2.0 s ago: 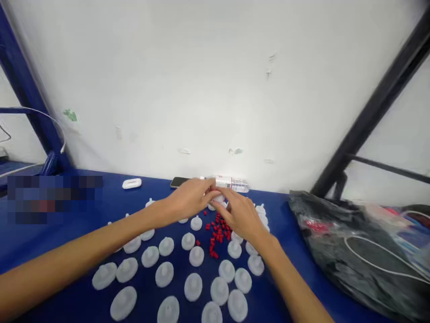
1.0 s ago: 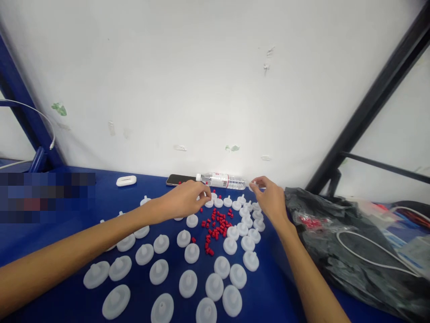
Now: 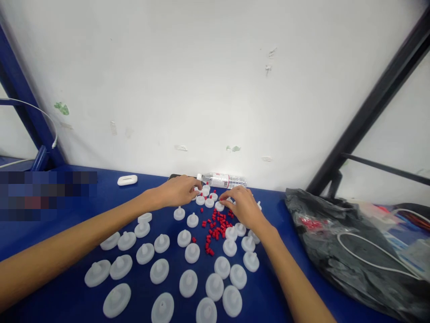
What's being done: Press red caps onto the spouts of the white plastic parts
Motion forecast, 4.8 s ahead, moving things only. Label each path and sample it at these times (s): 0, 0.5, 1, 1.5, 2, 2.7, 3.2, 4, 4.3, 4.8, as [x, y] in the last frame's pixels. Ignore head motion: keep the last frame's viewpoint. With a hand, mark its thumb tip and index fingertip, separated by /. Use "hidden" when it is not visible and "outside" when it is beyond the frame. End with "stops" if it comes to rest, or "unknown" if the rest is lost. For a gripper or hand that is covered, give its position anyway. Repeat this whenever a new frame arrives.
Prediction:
white plastic spouted part: hidden [206, 193] [214, 192] [208, 191] [201, 189] [214, 189] [218, 193] hidden hidden hidden
left hand: [200, 191]/[202, 191] [215, 202]/[211, 199] [224, 201]/[213, 210] [214, 188]/[203, 200] [209, 187]/[193, 195] [220, 198]/[201, 200] [219, 190]/[208, 202] [201, 195]/[205, 194] [202, 192]/[202, 194] [218, 185]/[212, 188]
right hand: [221, 201]/[219, 201] [215, 192]/[216, 199] [219, 185]/[216, 207] [215, 182]/[214, 201] [219, 183]/[223, 201] [216, 193]/[213, 187] [223, 188]/[220, 189] [220, 197]/[219, 199] [218, 196]/[216, 197] [210, 199]/[210, 183]

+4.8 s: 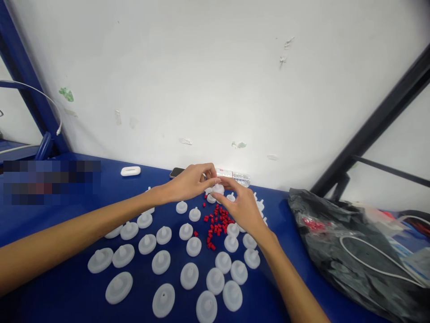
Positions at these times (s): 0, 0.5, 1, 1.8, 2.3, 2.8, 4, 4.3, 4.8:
white plastic spouted part: [218, 189] [222, 188] [223, 180] [218, 184] [256, 181] [244, 179] hidden hidden hidden
left hand: [223, 180]/[217, 183] [222, 186]/[203, 193] [224, 180]/[203, 184] [220, 185]/[205, 191] [218, 183]/[203, 200] [223, 208]/[221, 205] [210, 190]/[205, 190] [220, 194]/[216, 192] [229, 197]/[223, 201]
right hand: [214, 194]/[215, 178] [221, 190]/[215, 180] [227, 182]/[219, 173] [224, 183]/[215, 175] [250, 176]/[246, 169] [239, 182]/[240, 168] [219, 195]/[216, 195] [220, 183]/[218, 185] [223, 181]/[229, 200]

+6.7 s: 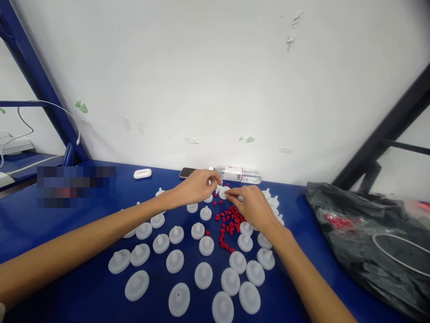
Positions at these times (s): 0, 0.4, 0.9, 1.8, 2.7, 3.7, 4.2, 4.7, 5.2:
right hand: [229, 195]/[223, 194] [229, 195]/[222, 194] [230, 192]/[224, 189] [232, 191]/[226, 185] [241, 185]/[232, 189] [239, 190]/[237, 197] [243, 187]/[241, 194] [236, 194]/[231, 198] [235, 185]/[237, 169]

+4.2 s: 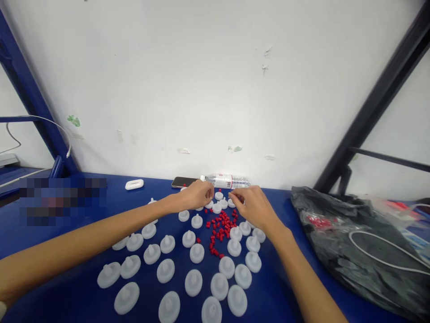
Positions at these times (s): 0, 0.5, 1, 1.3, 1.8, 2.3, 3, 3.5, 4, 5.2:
white plastic spouted part: hidden hidden [224, 181] [222, 190] [260, 178] [219, 195] hidden hidden hidden hidden
left hand: [216, 201]/[215, 196] [222, 193]/[222, 186] [222, 179]/[221, 179] [218, 188]/[219, 190] [218, 194]/[209, 207] [218, 193]/[217, 194] [182, 201]/[189, 202] [194, 193]/[192, 188] unknown
right hand: [231, 194]/[230, 201] [225, 201]/[221, 205] [224, 192]/[225, 177] [218, 194]/[215, 183] [253, 179]/[256, 174] [217, 199]/[217, 180] [224, 194]/[216, 186] [223, 195]/[216, 188] [222, 195]/[216, 188] [240, 184]/[245, 175]

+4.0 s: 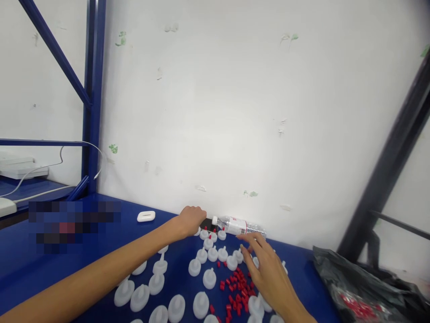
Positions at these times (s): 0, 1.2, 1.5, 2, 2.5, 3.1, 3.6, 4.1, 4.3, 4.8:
white plastic spouted part: hidden [265, 237] [238, 252] hidden hidden hidden hidden hidden hidden hidden
white plastic spouted part: [210, 278] [210, 278] [210, 278] [210, 278] [210, 278] [206, 284] [200, 295] stops
right hand: [244, 248]/[237, 237] [263, 237]/[266, 226] [236, 253]/[237, 232] [238, 250]/[231, 245] [220, 273]/[212, 269] [217, 282]/[209, 275] [214, 290]/[203, 287] [233, 258]/[224, 257] [234, 258]/[224, 257] [235, 249]/[239, 227]

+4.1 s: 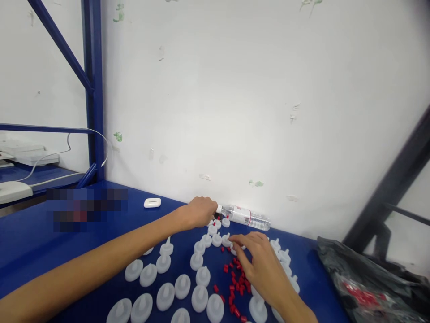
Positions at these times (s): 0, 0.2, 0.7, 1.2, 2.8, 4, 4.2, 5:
white plastic spouted part: hidden hidden [236, 221] [243, 229] hidden hidden hidden hidden
white plastic spouted part: hidden hidden hidden hidden hidden [285, 222] [266, 227] hidden
left hand: [213, 222]/[211, 215] [210, 223]/[210, 215] [232, 214]/[228, 214] [241, 223]/[237, 232] unknown
right hand: [236, 243]/[227, 242] [237, 244]/[227, 243] [239, 236]/[242, 215] [242, 233]/[240, 221] [245, 237]/[237, 233] [274, 221]/[279, 215] [261, 226]/[268, 212] [253, 230]/[249, 215]

